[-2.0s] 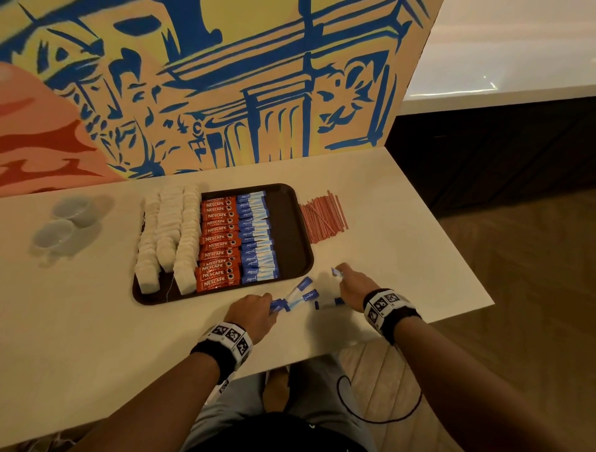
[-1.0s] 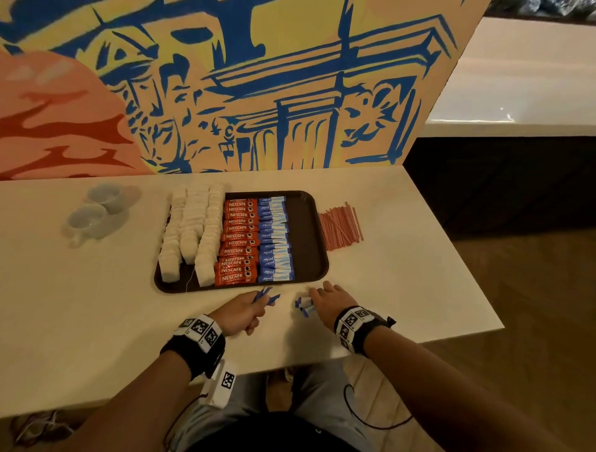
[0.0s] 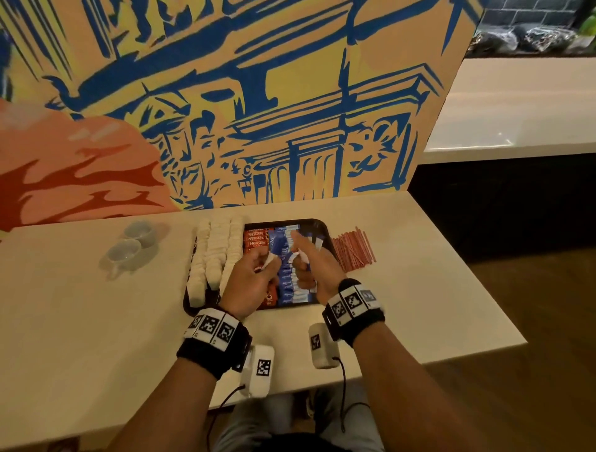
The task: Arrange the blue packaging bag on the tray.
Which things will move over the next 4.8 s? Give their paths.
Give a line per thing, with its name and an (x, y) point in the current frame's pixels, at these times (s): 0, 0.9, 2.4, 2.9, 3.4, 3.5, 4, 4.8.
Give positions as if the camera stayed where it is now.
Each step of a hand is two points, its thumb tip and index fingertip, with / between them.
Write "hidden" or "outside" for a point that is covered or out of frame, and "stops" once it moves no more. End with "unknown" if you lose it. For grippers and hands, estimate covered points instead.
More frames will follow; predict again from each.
bunch of blue sachets: (298, 256) (305, 254) (337, 234) (340, 231) (332, 209) (331, 206) (348, 186) (333, 199)
small bunch of blue sachets: (271, 260) (282, 265) hidden hidden hidden hidden hidden hidden
blue sachet: hidden hidden hidden hidden hidden (306, 210) (317, 199) (303, 214)
left hand: (277, 257)/(279, 251) (288, 266)/(283, 245) (276, 251)/(276, 250) (282, 250)/(283, 252) (304, 206)/(306, 208) (302, 201)/(302, 206) (299, 190)/(299, 186) (300, 214)/(301, 204)
right hand: (290, 236)/(293, 256) (289, 256)/(288, 261) (328, 236)/(331, 237) (326, 234)/(332, 243) (312, 218)/(320, 225) (312, 215)/(321, 219) (320, 191)/(329, 206) (316, 202)/(327, 218)

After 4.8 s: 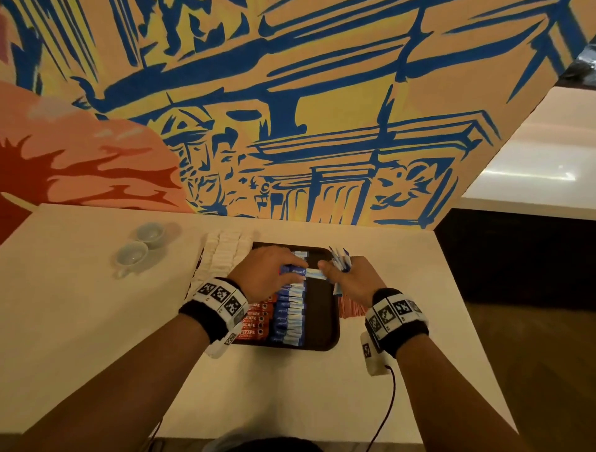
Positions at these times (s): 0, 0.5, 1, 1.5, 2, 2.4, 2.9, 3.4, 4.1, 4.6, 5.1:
bunch of blue sachets: (341, 263) (343, 276) (352, 272) (359, 261) (350, 262) (344, 263) (349, 267) (351, 288) (325, 280) (355, 280) (346, 269)
blue sachet: (305, 272) (291, 287) (294, 282) hidden hidden hidden hidden hidden hidden hidden hidden
blue sachet: hidden hidden hidden (318, 273) (325, 267) (305, 268) (297, 268) (293, 292) hidden hidden hidden
blue sachet: hidden hidden hidden hidden hidden hidden hidden hidden (308, 273) (321, 279) (285, 305)
left hand: (302, 274)/(306, 260) (285, 289)/(284, 285) (292, 288)/(292, 280) (312, 276)/(313, 278) (308, 275)/(310, 272) (308, 272)/(317, 260) (288, 270)/(287, 264) (289, 297)/(288, 292) (319, 280)/(322, 268) (315, 283)/(323, 275) (299, 292)/(313, 281)
right hand: (321, 261)/(331, 280) (336, 284)/(329, 278) (336, 271)/(335, 277) (332, 257)/(332, 259) (321, 265)/(333, 272) (315, 267)/(328, 280) (332, 268)/(332, 276) (341, 288)/(333, 294) (313, 290)/(313, 304) (342, 271)/(323, 291) (317, 274)/(321, 285)

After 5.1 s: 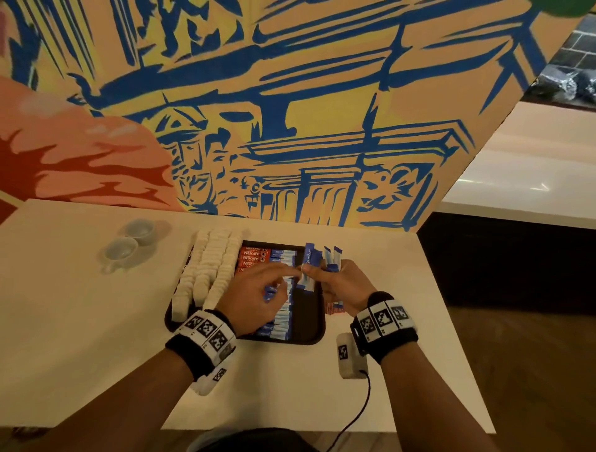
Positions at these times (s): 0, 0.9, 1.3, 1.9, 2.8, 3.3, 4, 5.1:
bunch of blue sachets: (331, 261) (308, 274) (303, 273) (318, 259) (302, 264) (300, 269) (312, 278) (324, 229)
blue sachet: (272, 292) (271, 278) (280, 271) (264, 277) (253, 292) (272, 299) (277, 302) hidden
left hand: (286, 281)/(298, 270) (271, 254)/(277, 253) (276, 261)/(285, 260) (271, 263)/(272, 262) (244, 285)/(245, 277) (263, 299)/(263, 295) (263, 295)/(257, 303) (291, 255)/(299, 247)
right hand: (303, 264)/(307, 277) (310, 277)/(297, 252) (313, 274)/(297, 249) (297, 261)/(297, 267) (289, 267)/(295, 273) (289, 272)/(293, 275) (307, 275)/(295, 282) (297, 234)/(294, 244)

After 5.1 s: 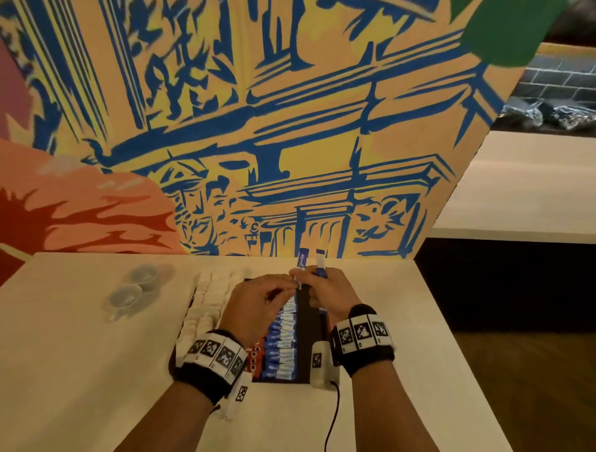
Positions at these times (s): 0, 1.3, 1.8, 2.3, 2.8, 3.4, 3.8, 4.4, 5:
bunch of blue sachets: (320, 264) (331, 279) (307, 278) (318, 291) (323, 286) (324, 292) (314, 293) (307, 291) hidden
blue sachet: (302, 264) (296, 271) (278, 268) (283, 274) (291, 283) (271, 278) (281, 287) (286, 289) hidden
left hand: (291, 291)/(298, 283) (276, 270)/(278, 260) (285, 273)/(282, 282) (272, 274)/(268, 275) (271, 286)/(274, 282) (257, 283)/(259, 280) (268, 287)/(270, 287) (275, 283)/(272, 282) (305, 279)/(305, 279)
right hand: (296, 270)/(293, 281) (324, 257)/(314, 275) (290, 283)/(295, 302) (296, 288)/(291, 295) (301, 283)/(304, 298) (311, 292)/(306, 295) (295, 297)/(297, 297) (292, 294)/(297, 298) (311, 245)/(296, 271)

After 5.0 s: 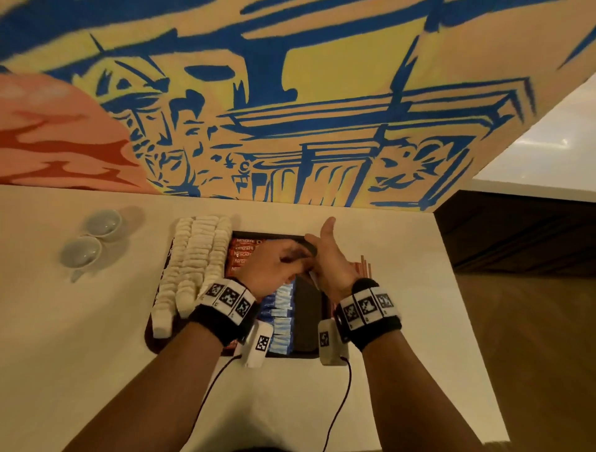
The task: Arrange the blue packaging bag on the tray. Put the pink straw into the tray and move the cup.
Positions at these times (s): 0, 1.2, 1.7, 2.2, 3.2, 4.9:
blue sachet: hidden (281, 288) (276, 317) (278, 266) hidden hidden
large bundle of pink straws: (361, 269) (361, 269) (361, 269) (350, 284) (355, 276) (298, 324)
left hand: (313, 261)/(311, 258) (248, 294)/(252, 285) (254, 321)/(251, 318) (265, 268)/(263, 267) (207, 346)/(207, 347) (260, 364)/(293, 318)
right hand: (324, 215)/(299, 238) (304, 292)/(302, 279) (295, 320)/(297, 317) (344, 272)/(369, 268) (348, 286)/(361, 289) (259, 308)/(267, 318)

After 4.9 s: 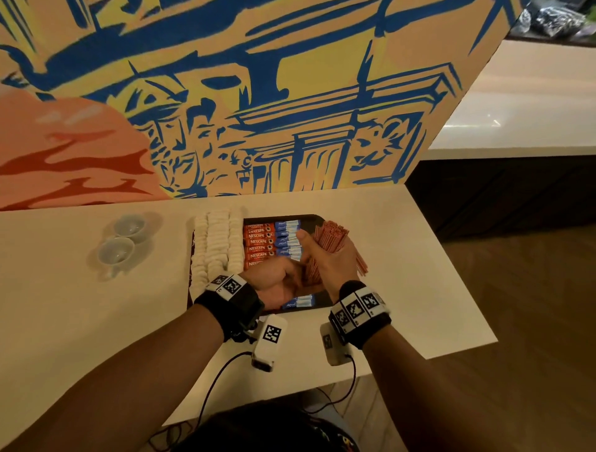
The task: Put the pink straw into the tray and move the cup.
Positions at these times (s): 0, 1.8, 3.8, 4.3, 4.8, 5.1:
large bundle of pink straws: (328, 247) hidden (311, 244) stops
small bunch of pink straws: (360, 262) (360, 262) hidden hidden hidden (337, 230)

